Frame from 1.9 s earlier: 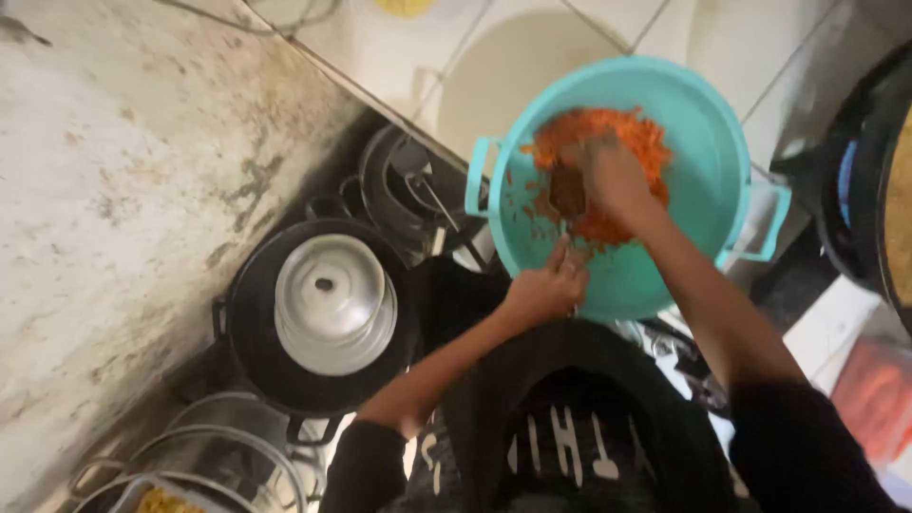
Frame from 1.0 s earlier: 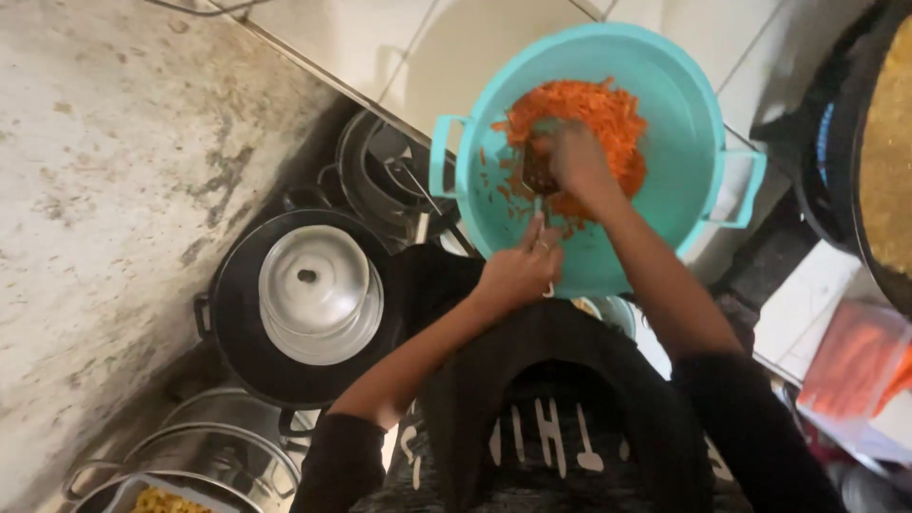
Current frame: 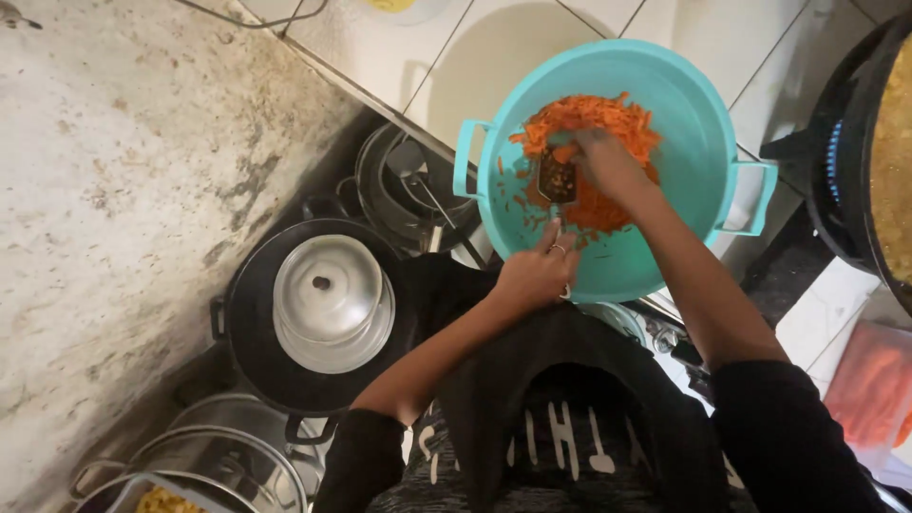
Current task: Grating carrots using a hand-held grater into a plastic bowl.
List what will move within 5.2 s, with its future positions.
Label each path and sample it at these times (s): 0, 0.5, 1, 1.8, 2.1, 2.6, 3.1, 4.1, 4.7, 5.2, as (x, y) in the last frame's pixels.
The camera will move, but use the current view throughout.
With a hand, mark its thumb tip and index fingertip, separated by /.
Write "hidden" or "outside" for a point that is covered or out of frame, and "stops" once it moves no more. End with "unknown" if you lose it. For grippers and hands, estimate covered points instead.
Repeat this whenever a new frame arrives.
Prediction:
metal hand grater: (556, 187) (556, 183) (559, 177) (562, 170) (561, 174) (568, 193) (584, 178) (564, 188) (562, 186) (557, 184)
carrot piece: (564, 152) (561, 147) (565, 183) (569, 180) (567, 183) (631, 133) (661, 162) (573, 184) (566, 164) (571, 139)
left hand: (566, 255)/(564, 254) (571, 254)/(567, 254) (575, 245)/(571, 248) (572, 247)/(568, 250) (574, 246)/(571, 250) (563, 271)/(567, 259) (579, 251)/(579, 246) (594, 272)/(569, 259) (584, 265)/(571, 258) (581, 257)/(573, 257)
right hand: (569, 162)/(570, 142) (570, 149)/(577, 139) (584, 197)/(577, 176) (586, 172)/(579, 157) (583, 188)/(574, 173) (635, 153)/(643, 130) (660, 178)/(673, 159) (585, 191)/(587, 182) (579, 179)/(580, 162) (578, 146)/(577, 139)

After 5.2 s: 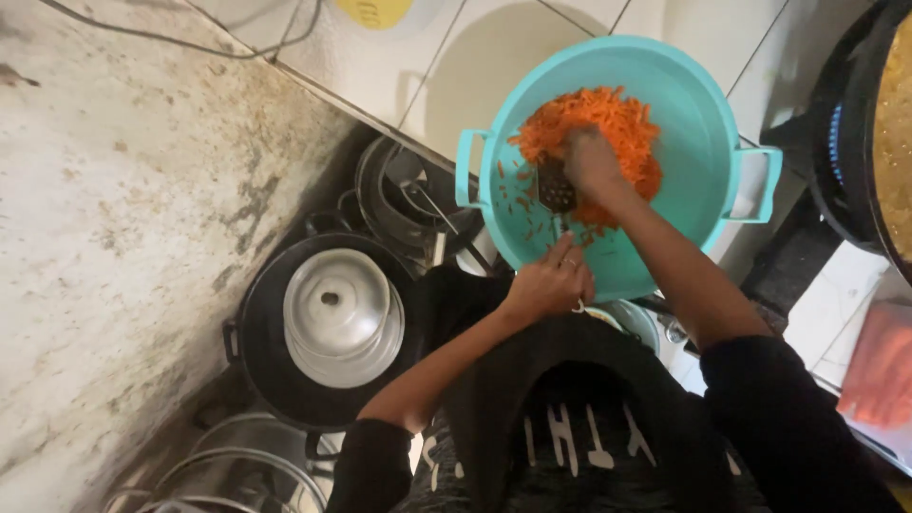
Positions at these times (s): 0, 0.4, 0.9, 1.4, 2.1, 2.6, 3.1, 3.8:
carrot piece: (567, 148) (565, 184) (557, 169) (561, 159) (556, 166) (553, 157) (561, 150) (555, 155)
right hand: (574, 155)/(573, 148) (572, 193)/(568, 178) (556, 172)/(555, 160) (559, 169)/(558, 156) (567, 174)/(556, 153) (561, 164)/(556, 153) (568, 148)/(570, 152) (567, 161)/(567, 159)

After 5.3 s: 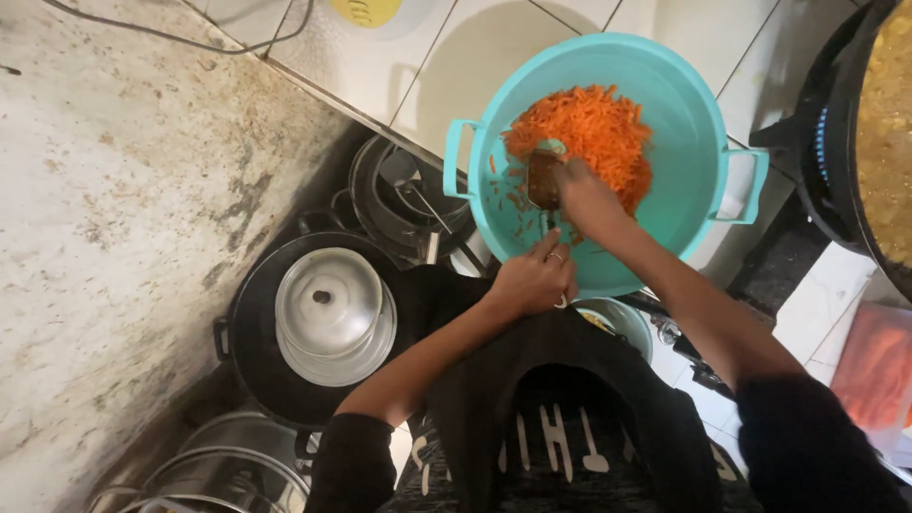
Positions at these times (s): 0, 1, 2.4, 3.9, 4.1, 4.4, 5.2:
carrot piece: (557, 178) (552, 196) (550, 168) (562, 187) (555, 194) (551, 193) (546, 163)
right hand: (565, 190)/(562, 180) (555, 202)/(553, 199) (563, 184)/(544, 161) (569, 192)/(556, 174) (562, 200)/(551, 184) (558, 200)/(549, 186) (545, 168)/(545, 169)

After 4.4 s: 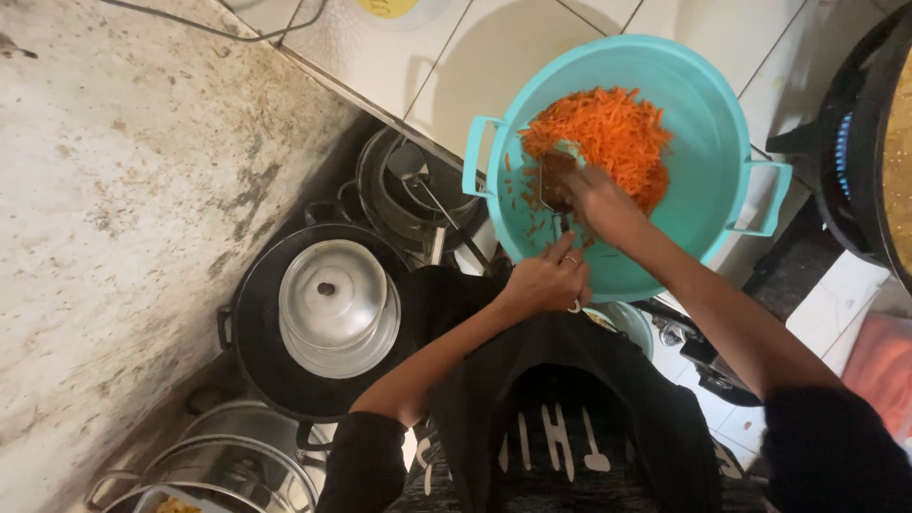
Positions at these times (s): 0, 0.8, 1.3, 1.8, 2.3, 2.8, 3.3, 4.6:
carrot piece: (564, 190) (561, 159) (561, 160) (555, 160) (554, 162) (557, 179) (559, 152) (569, 191)
right hand: (572, 197)/(563, 182) (559, 164)/(560, 165) (563, 163)/(557, 154) (558, 174)/(556, 171) (560, 164)/(554, 163) (567, 186)/(557, 189) (558, 160)/(555, 156) (574, 199)/(568, 184)

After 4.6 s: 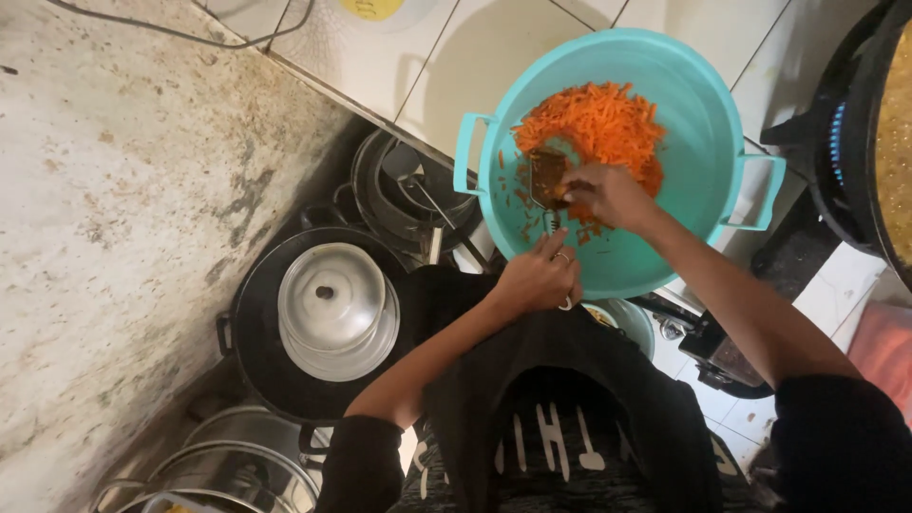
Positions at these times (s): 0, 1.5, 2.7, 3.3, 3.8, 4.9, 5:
carrot piece: (564, 190) (557, 153) (565, 173) (564, 149) (554, 171) stops
right hand: (570, 198)/(563, 183) (551, 159)/(549, 154) (560, 181)/(558, 175) (569, 156)/(566, 158) (557, 180)/(549, 177) (560, 171)/(552, 159) (560, 172)/(554, 162)

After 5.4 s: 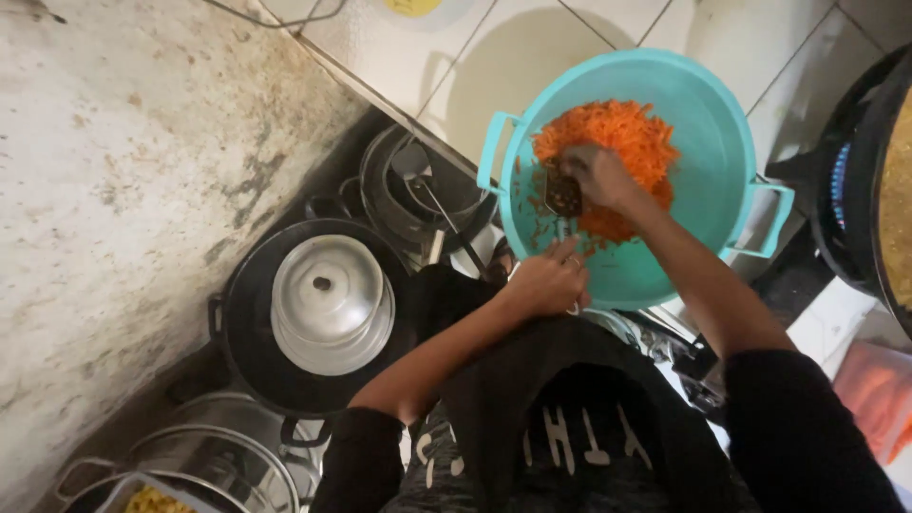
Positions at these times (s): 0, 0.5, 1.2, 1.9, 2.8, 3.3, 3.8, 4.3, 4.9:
metal hand grater: (563, 200) (560, 200) (562, 198) (559, 200) (558, 198) (561, 200) (558, 197) (564, 201) (582, 204)
carrot piece: (567, 165) (561, 175) (571, 172) (565, 181) (561, 188) (566, 161) (562, 169) (567, 175) (781, 310)
right hand: (570, 171)/(566, 162) (564, 179)/(561, 177) (573, 174)/(565, 160) (571, 188)/(566, 186) (572, 199)/(569, 195) (570, 159)/(571, 165) (565, 176)/(567, 183) (570, 183)/(564, 181) (790, 317)/(796, 292)

